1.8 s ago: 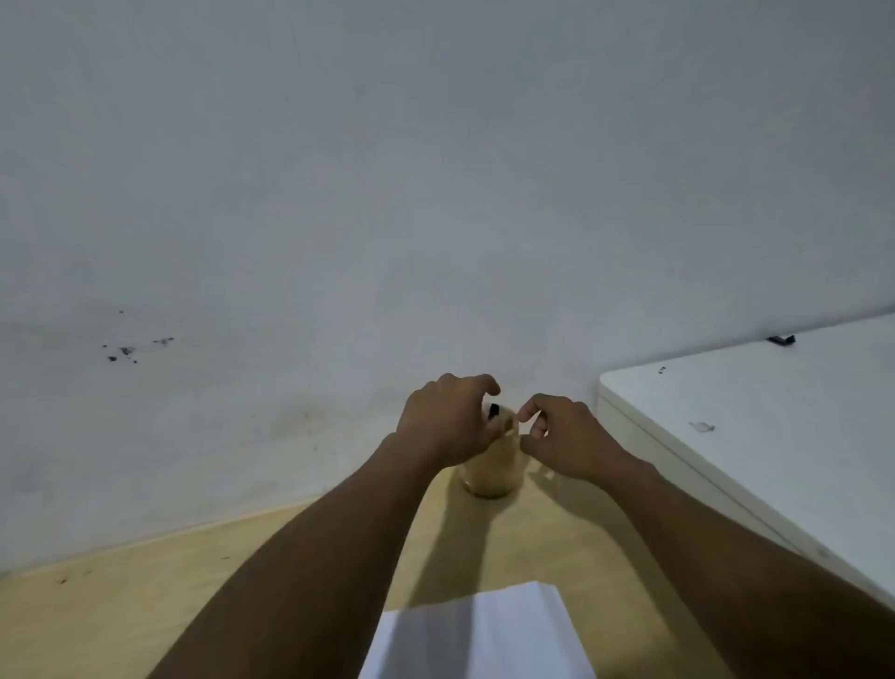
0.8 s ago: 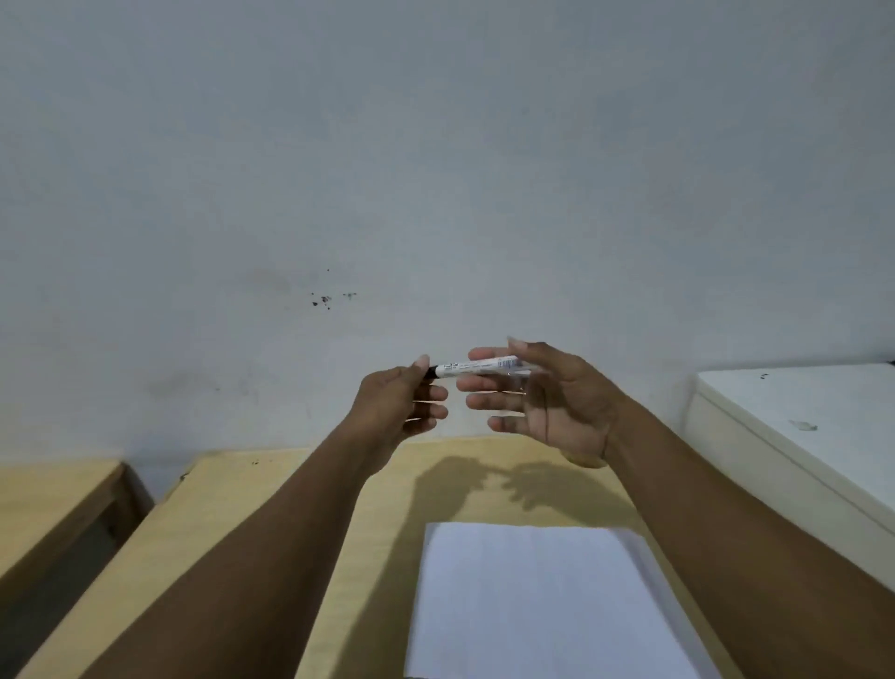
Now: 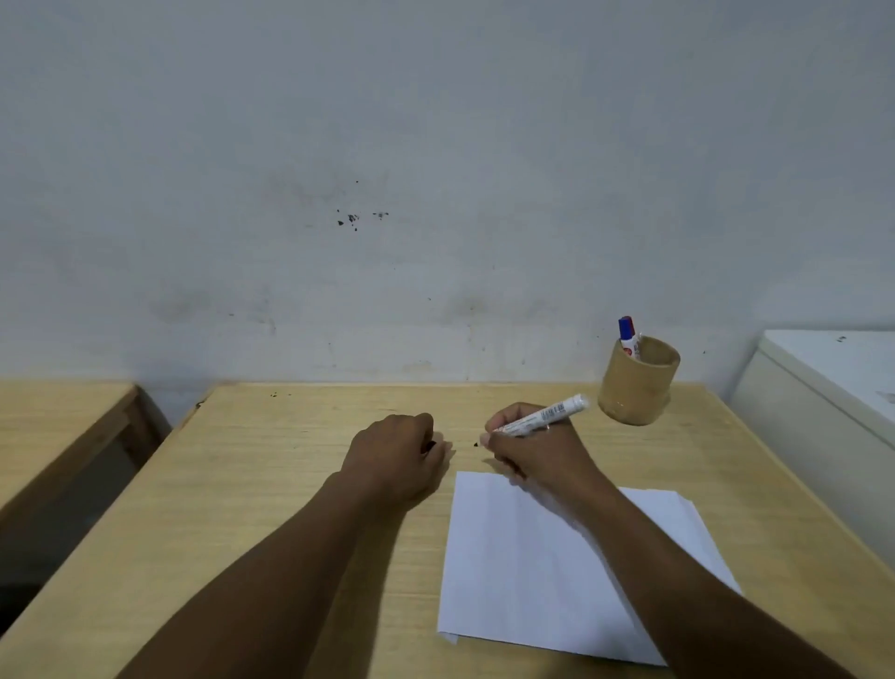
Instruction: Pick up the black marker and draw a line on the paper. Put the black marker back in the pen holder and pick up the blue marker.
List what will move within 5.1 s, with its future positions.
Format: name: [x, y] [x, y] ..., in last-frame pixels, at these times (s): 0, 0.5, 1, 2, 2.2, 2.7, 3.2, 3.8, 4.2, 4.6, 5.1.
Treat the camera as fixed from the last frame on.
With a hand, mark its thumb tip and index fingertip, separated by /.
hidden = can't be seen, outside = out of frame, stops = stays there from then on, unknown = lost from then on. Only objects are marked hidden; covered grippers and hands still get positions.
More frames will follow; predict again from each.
black marker: [533, 421] [518, 452] [512, 453] [584, 398] [593, 389] [600, 388] [605, 383] [601, 372] [708, 303] [660, 350] [653, 349]
blue marker: [629, 344] [629, 344] [629, 344] [629, 344] [629, 344] [629, 344] [629, 344] [629, 344] [629, 344] [637, 336] [583, 273]
black marker cap: [428, 445] [437, 470] [442, 475] [460, 419] [497, 389] [536, 386] [551, 373] [572, 350] [736, 261] [663, 331] [658, 328]
blue marker cap: [625, 328] [625, 328] [625, 328] [625, 328] [625, 328] [625, 328] [625, 328] [625, 328] [625, 328] [628, 315] [546, 244]
left hand: [442, 435]/[421, 445] [442, 476]/[420, 437] [458, 512]/[433, 451] [458, 429]/[449, 425] [498, 402]/[491, 391] [535, 393]/[532, 384] [551, 370]/[548, 372] [576, 339]/[572, 348] [616, 326]/[609, 302] [635, 319]/[628, 316] [549, 222]/[532, 238]
right hand: [482, 440]/[491, 437] [471, 459]/[480, 471] [464, 464]/[475, 474] [553, 395]/[539, 396] [563, 384]/[553, 396] [581, 380]/[569, 391] [583, 368]/[576, 380] [611, 389]/[617, 380] [700, 310]/[708, 297] [661, 345]/[663, 337] [593, 286]/[586, 296]

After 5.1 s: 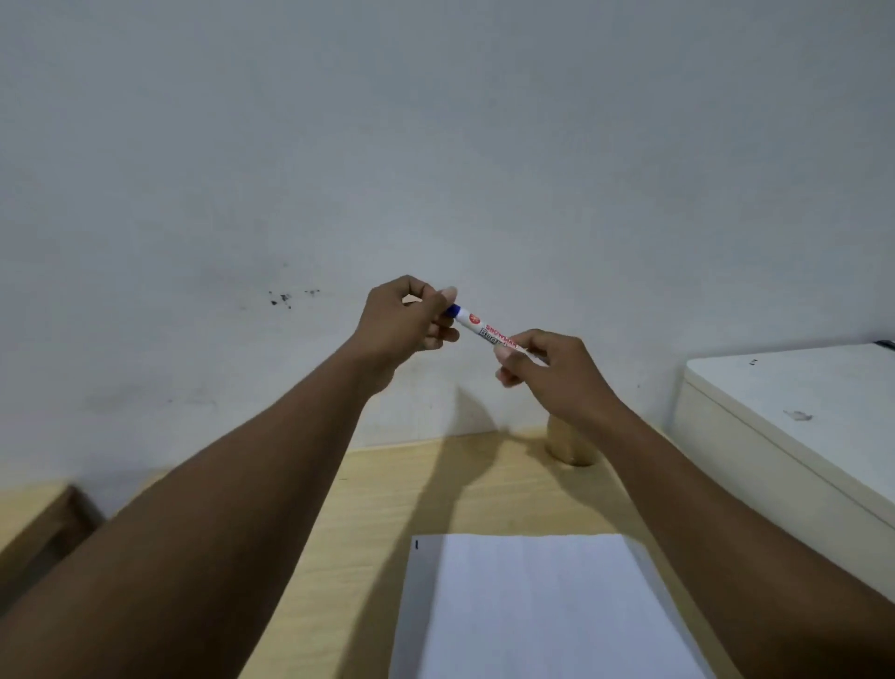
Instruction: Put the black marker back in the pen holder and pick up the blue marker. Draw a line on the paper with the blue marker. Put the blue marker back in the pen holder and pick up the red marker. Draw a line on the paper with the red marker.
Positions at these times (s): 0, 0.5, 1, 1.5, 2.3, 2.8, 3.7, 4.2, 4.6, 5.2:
blue marker: [488, 333] [418, 407] [477, 470] [465, 505] [491, 476] [514, 423] [536, 370] [563, 395] stops
red marker: [561, 385] [561, 385] [561, 385] [561, 385] [561, 385] [561, 385] [561, 385] [561, 385] [552, 352] [425, 380]
blue marker cap: [452, 309] [368, 425] [375, 517] [378, 526] [378, 533] [416, 434] [501, 349] [558, 383] stops
red marker cap: [556, 368] [556, 368] [556, 368] [556, 368] [556, 368] [556, 368] [556, 368] [556, 368] [531, 325] [370, 397]
left hand: [452, 290]/[439, 305] [352, 399]/[350, 444] [385, 521]/[362, 525] [409, 573]/[399, 509] [399, 552]/[395, 527] [413, 429]/[412, 425] [516, 352]/[507, 352] [550, 359]/[558, 347] [538, 326]/[534, 324] [365, 382]/[368, 410]
right hand: [500, 344]/[497, 353] [405, 387]/[399, 412] [428, 484]/[444, 494] [415, 520]/[427, 528] [445, 477]/[447, 486] [489, 417]/[481, 431] [595, 397]/[590, 407] [609, 389]/[603, 378] [599, 365]/[590, 361] [413, 365]/[409, 380]

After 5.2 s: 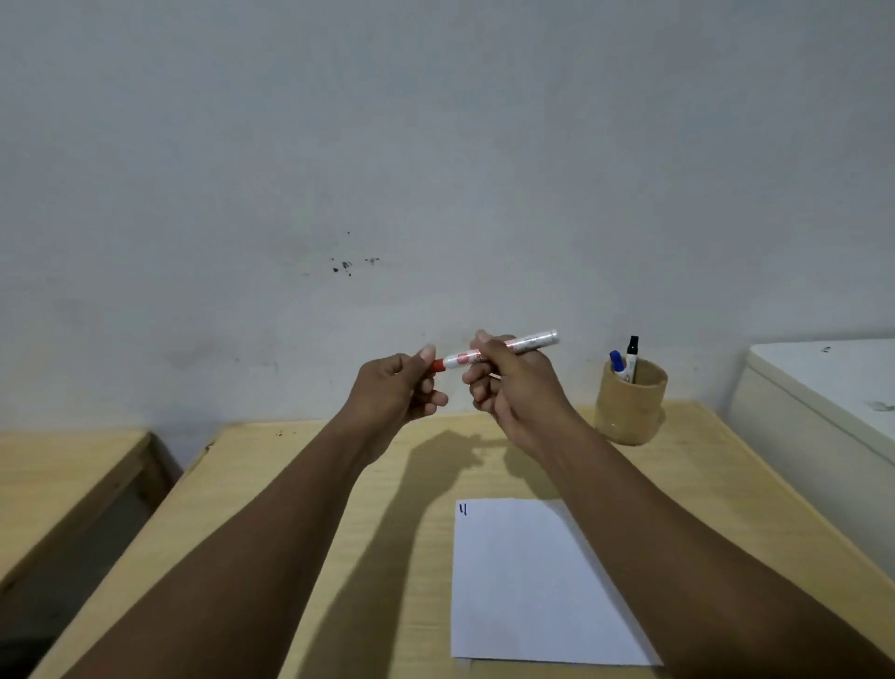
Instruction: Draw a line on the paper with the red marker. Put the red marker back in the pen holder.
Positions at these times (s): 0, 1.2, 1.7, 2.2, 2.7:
red marker: [489, 351] [517, 490] [568, 444] [617, 410] [607, 381]
red marker cap: [436, 365] [415, 491] [414, 464] [534, 412] hidden
left hand: [430, 351]/[432, 378] [439, 503]/[426, 483] [434, 473]/[430, 473] [531, 413]/[533, 410] [560, 371]/[554, 378]
right hand: [477, 337]/[473, 351] [469, 502]/[484, 511] [523, 423]/[531, 435] [580, 403]/[573, 410] [593, 362]/[580, 388]

